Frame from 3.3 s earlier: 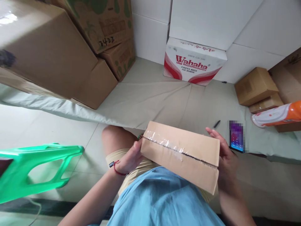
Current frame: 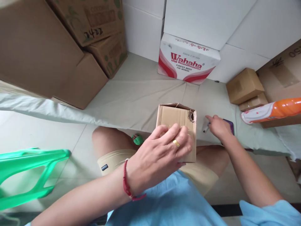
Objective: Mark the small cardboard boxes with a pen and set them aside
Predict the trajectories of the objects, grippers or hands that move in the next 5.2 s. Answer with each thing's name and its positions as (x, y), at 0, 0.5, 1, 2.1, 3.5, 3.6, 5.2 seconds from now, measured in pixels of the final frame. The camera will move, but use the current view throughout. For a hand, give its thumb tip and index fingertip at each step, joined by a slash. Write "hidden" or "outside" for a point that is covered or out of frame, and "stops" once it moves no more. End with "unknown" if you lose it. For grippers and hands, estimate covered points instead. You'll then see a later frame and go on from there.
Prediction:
small cardboard box with clear tape: (177, 127) (173, 122) (174, 122) stops
black and white pen: (206, 127) hidden hidden (245, 131) (213, 97) (212, 97) (212, 99)
left hand: (184, 158)/(187, 142) (185, 153)/(192, 128) (184, 153)/(193, 128) (186, 153)/(193, 129) (186, 155)/(194, 133) (186, 156)/(194, 133) (186, 152)/(193, 132)
right hand: (211, 123)/(206, 119) (221, 121)/(218, 119) (221, 145)/(214, 138) (241, 122)/(248, 133) (200, 99)/(197, 106) (198, 99)/(197, 105) (198, 104)/(198, 109)

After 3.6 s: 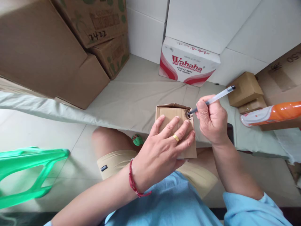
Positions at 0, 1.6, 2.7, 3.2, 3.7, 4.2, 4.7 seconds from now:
small cardboard box with clear tape: (175, 127) (175, 126) (144, 131) (141, 135) (138, 121) (172, 108) (173, 107)
black and white pen: (213, 100) (212, 103) (224, 135) (222, 138) (200, 119) stops
black smartphone: (230, 132) (230, 132) (230, 132) (230, 132) (224, 129) (228, 131) (226, 137)
left hand: (186, 157)/(194, 135) (187, 153)/(193, 134) (107, 140)/(115, 127) (116, 145)/(123, 136) (131, 132)/(114, 108) (167, 133)/(168, 115) (166, 128)/(168, 115)
right hand: (199, 102)/(197, 107) (198, 107)/(198, 112) (236, 134)/(225, 135) (213, 134)/(215, 132) (214, 129)/(224, 121) (219, 134)/(232, 139) (218, 137)/(228, 140)

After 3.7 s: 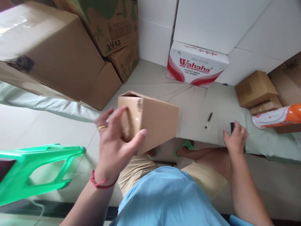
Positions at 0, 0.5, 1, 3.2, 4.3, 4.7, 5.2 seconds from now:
small cardboard box with clear tape: (148, 121) (180, 109) (181, 109) (190, 126) (141, 63) stops
black smartphone: (234, 131) (238, 133) (237, 139) stops
flat cardboard box with round logo: (255, 89) (255, 89) (255, 89) (255, 89) (255, 89) (253, 88) (250, 100)
left hand: (145, 131)/(130, 109) (176, 133)/(177, 116) (175, 128)/(177, 116) (172, 129)/(172, 115) (153, 91)/(148, 76) (145, 116)/(143, 110) (145, 116)/(143, 111)
right hand: (223, 131)/(233, 123) (228, 136)/(243, 142) (227, 139)/(239, 142) (201, 131)/(192, 128) (243, 121)/(247, 119) (263, 82)/(274, 88) (271, 110)/(272, 103)

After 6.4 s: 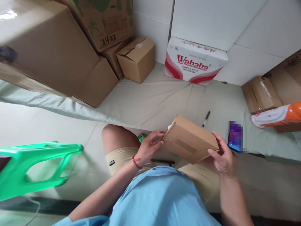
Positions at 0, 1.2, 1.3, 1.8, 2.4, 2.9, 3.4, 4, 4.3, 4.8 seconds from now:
black and white pen: (206, 119) (206, 119) (206, 119) (206, 119) (206, 119) (208, 118) (244, 122) (192, 125) stops
flat cardboard box with round logo: (190, 139) (181, 135) (180, 135) (173, 138) (184, 142) (185, 119) (183, 117) (182, 116) stops
right hand: (208, 149)/(212, 133) (209, 148)/(205, 140) (208, 147)/(202, 141) (198, 158)/(197, 140) (205, 145)/(195, 141) (211, 118)/(208, 118) (226, 115)/(231, 117) (180, 125)/(180, 127) (179, 124)/(179, 125) (179, 127)/(179, 129)

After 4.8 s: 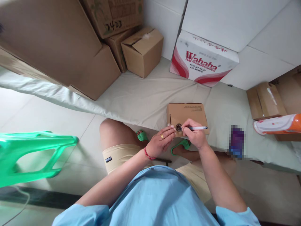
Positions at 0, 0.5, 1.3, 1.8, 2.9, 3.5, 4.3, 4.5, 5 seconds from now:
black and white pen: (194, 128) (197, 126) (209, 130) (216, 133) (216, 137) (215, 121) stops
black smartphone: (237, 143) (237, 143) (237, 143) (237, 143) (237, 143) (237, 138) (235, 144) (228, 146) (195, 126)
flat cardboard box with round logo: (187, 118) (187, 117) (187, 118) (190, 119) (165, 139) (149, 121) (194, 109) (192, 109) (192, 106)
left hand: (172, 139)/(179, 135) (171, 139)/(179, 135) (170, 140)/(176, 133) (170, 139)/(176, 131) (144, 148)/(147, 136) (139, 131)/(138, 125) (178, 109)/(175, 102) (174, 115)/(173, 112) (173, 118)/(175, 115)
right hand: (183, 128)/(183, 130) (184, 124)/(184, 126) (199, 126)/(196, 125) (210, 127)/(211, 128) (206, 135)/(205, 132) (231, 138)/(249, 137) (225, 149)/(238, 149) (223, 153)/(228, 146) (185, 138)/(202, 124)

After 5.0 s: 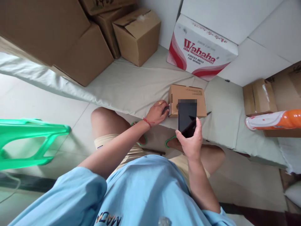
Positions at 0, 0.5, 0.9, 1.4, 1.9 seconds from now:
black smartphone: (187, 117) (185, 119) (225, 131) (229, 132) (226, 133)
flat cardboard box with round logo: (187, 99) (187, 98) (186, 101) (187, 101) (181, 102)
left hand: (167, 110)/(169, 108) (166, 112)/(169, 110) (166, 112)/(169, 111) (166, 112)/(170, 107) (155, 115)/(161, 103)
right hand: (177, 130)/(195, 117) (175, 130)/(194, 117) (214, 134)/(230, 134) (219, 129)/(226, 123) (198, 115)/(200, 106)

